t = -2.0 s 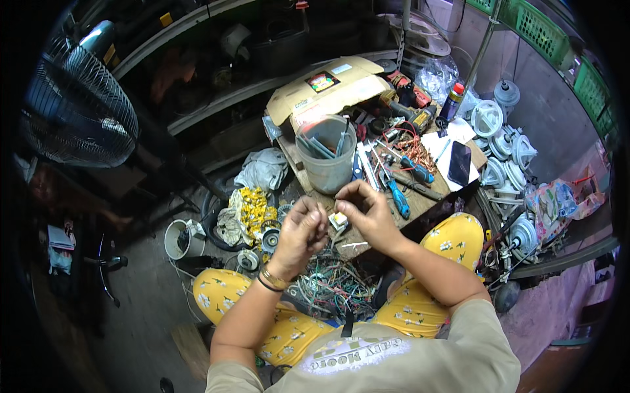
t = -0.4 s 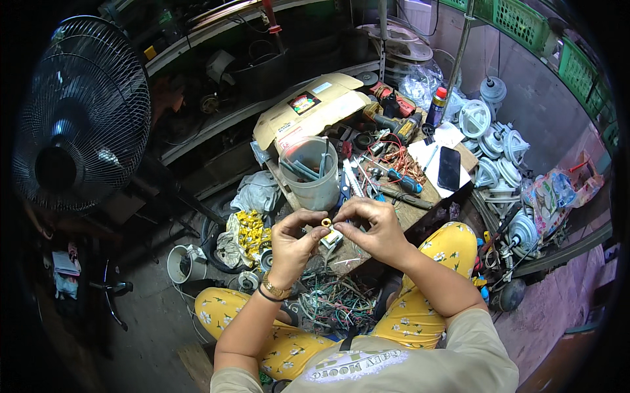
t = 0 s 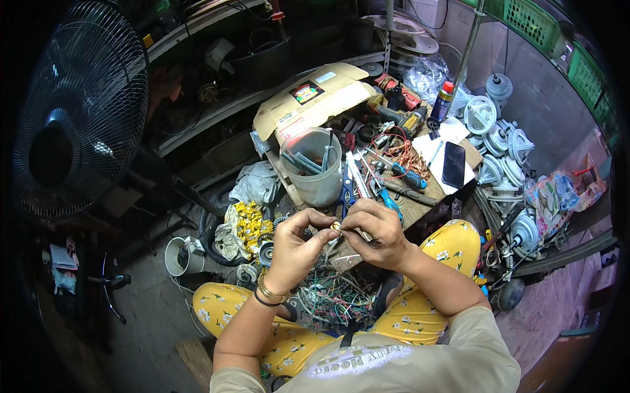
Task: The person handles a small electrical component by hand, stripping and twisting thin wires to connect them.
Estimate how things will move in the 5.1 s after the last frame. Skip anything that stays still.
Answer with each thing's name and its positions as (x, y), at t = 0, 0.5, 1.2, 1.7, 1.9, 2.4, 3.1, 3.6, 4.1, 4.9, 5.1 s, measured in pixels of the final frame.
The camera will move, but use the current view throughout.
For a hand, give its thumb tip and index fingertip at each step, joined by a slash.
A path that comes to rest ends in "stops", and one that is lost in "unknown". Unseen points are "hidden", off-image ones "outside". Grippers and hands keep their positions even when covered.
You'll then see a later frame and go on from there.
right hand: (345, 234)/(347, 226) (343, 225)/(346, 223) (348, 219)/(351, 212) (357, 211)/(352, 212) (358, 211)/(354, 210) (348, 217)/(349, 208) (346, 225)/(351, 221) (355, 231)/(364, 233) (347, 224)/(344, 220) (350, 227)/(351, 216) (350, 232)/(350, 228)

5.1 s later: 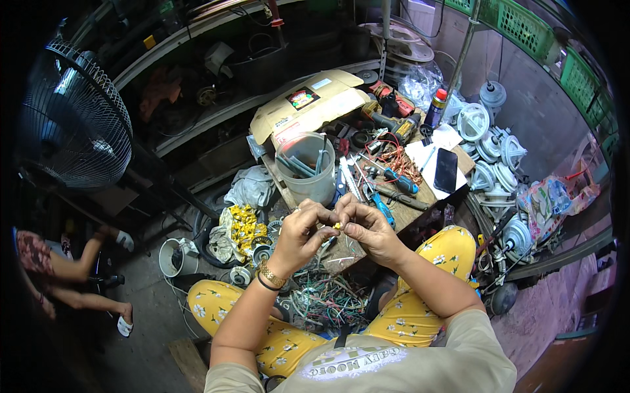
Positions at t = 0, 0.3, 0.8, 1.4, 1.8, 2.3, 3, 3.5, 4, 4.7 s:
small yellow ring coil with thin copper wire: (338, 226) (343, 228) (330, 220) (334, 222) (332, 221) (331, 220) (321, 211) (332, 220) stops
left hand: (336, 232)/(332, 222) (335, 228)/(334, 220) (332, 226)/(325, 218) (333, 227)/(328, 220) (331, 227)/(326, 218) (332, 226)/(323, 217) (321, 216)/(316, 207) (333, 226)/(325, 217) (331, 230)/(322, 224) (333, 227)/(325, 219)
right hand: (343, 233)/(342, 229) (379, 223)/(368, 236) (343, 216)/(345, 206) (337, 223)/(336, 223) (341, 221)/(338, 222) (342, 222)/(338, 209) (345, 219)/(354, 226) (337, 221)/(337, 221) (337, 224)/(339, 222) (339, 223)/(342, 216)

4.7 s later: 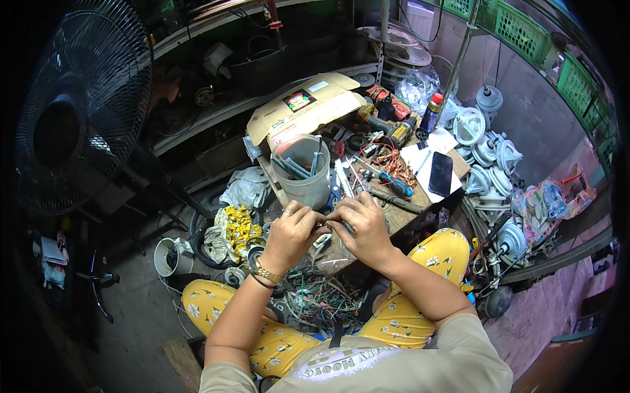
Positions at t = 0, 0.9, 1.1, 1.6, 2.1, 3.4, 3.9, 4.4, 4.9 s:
small yellow ring coil with thin copper wire: (321, 223) (322, 217) (321, 217) (327, 220) (331, 221) (343, 252) (351, 244) (337, 232) (336, 237)
left hand: (326, 228)/(318, 221) (319, 220)/(316, 213) (319, 221)/(315, 214) (324, 225)/(318, 220) (329, 227)/(323, 221) (342, 257)/(333, 254) (350, 250)/(344, 243) (336, 238)/(328, 233) (333, 242)/(323, 237)
right hand: (332, 224)/(335, 218) (335, 225)/(340, 222) (336, 226)/(336, 222) (331, 229)/(332, 226) (335, 224)/(338, 221) (346, 251)/(343, 252) (367, 233)/(359, 243) (351, 235)/(349, 224) (340, 236)/(338, 236)

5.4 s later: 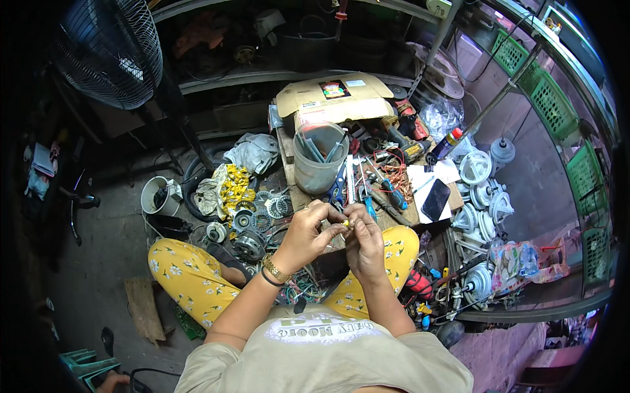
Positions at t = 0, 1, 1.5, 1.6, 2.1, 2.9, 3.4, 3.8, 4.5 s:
small yellow ring coil with thin copper wire: (346, 223) (335, 224) (343, 233) (340, 231) (331, 227) (331, 224) (327, 223) stops
left hand: (341, 229)/(336, 221) (333, 234)/(325, 225) (341, 239)/(334, 229) (339, 236)/(332, 226) (331, 232)/(323, 220) (331, 229)/(327, 223) (332, 233)/(326, 224) (328, 233)/(323, 224) (328, 235)/(318, 226)
right hand: (358, 219)/(353, 224) (338, 234)/(336, 228) (347, 232)/(346, 235) (342, 234)/(345, 234) (337, 236)/(343, 226) (423, 240)/(396, 258) (334, 233)/(332, 230) (333, 233)/(328, 228) (334, 231)/(339, 229)

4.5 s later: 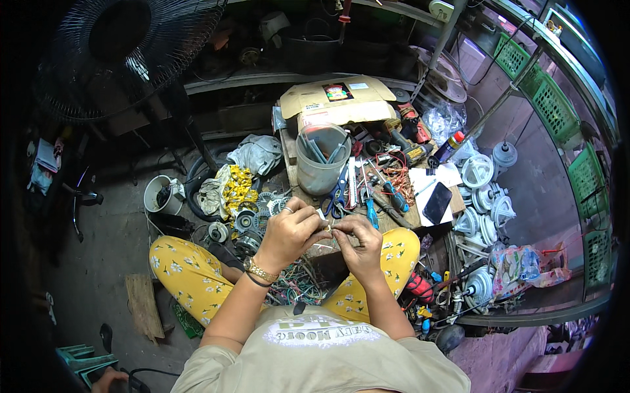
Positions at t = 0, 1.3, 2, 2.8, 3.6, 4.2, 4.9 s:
small yellow ring coil with thin copper wire: (329, 227) (330, 221) (330, 221) (315, 203) (325, 214) (328, 220) (327, 220)
left hand: (329, 235)/(319, 225) (333, 230)/(322, 221) (330, 231)/(322, 221) (317, 208)/(314, 205) (327, 220)/(318, 213) (327, 228)/(321, 218) (329, 226)/(326, 218)
right hand: (335, 231)/(340, 229) (334, 230)/(336, 227) (338, 228)/(344, 217) (457, 244)/(428, 264) (328, 230)/(329, 226) (333, 227)/(330, 230) (336, 236)/(340, 234)

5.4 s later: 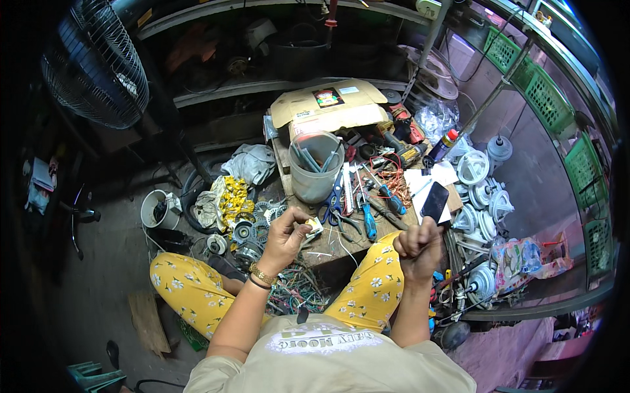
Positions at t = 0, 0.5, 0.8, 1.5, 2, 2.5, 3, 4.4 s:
small yellow ring coil with thin copper wire: (309, 224) (314, 224) (332, 234) (323, 232) (330, 233) (335, 234) (337, 244) (327, 225)
left hand: (316, 227)/(311, 223) (315, 227)/(318, 228) (334, 239)/(328, 235) (323, 236)/(322, 234) (326, 238)/(330, 229) (331, 240)/(329, 230) (338, 254)/(333, 239) (324, 229)/(327, 217)
right hand: (418, 228)/(414, 242) (381, 220)/(383, 212) (340, 242)/(353, 208) (336, 236)/(344, 228) (335, 239)/(339, 239) (339, 237)/(339, 236) (343, 249)/(342, 248) (330, 237)/(332, 223)

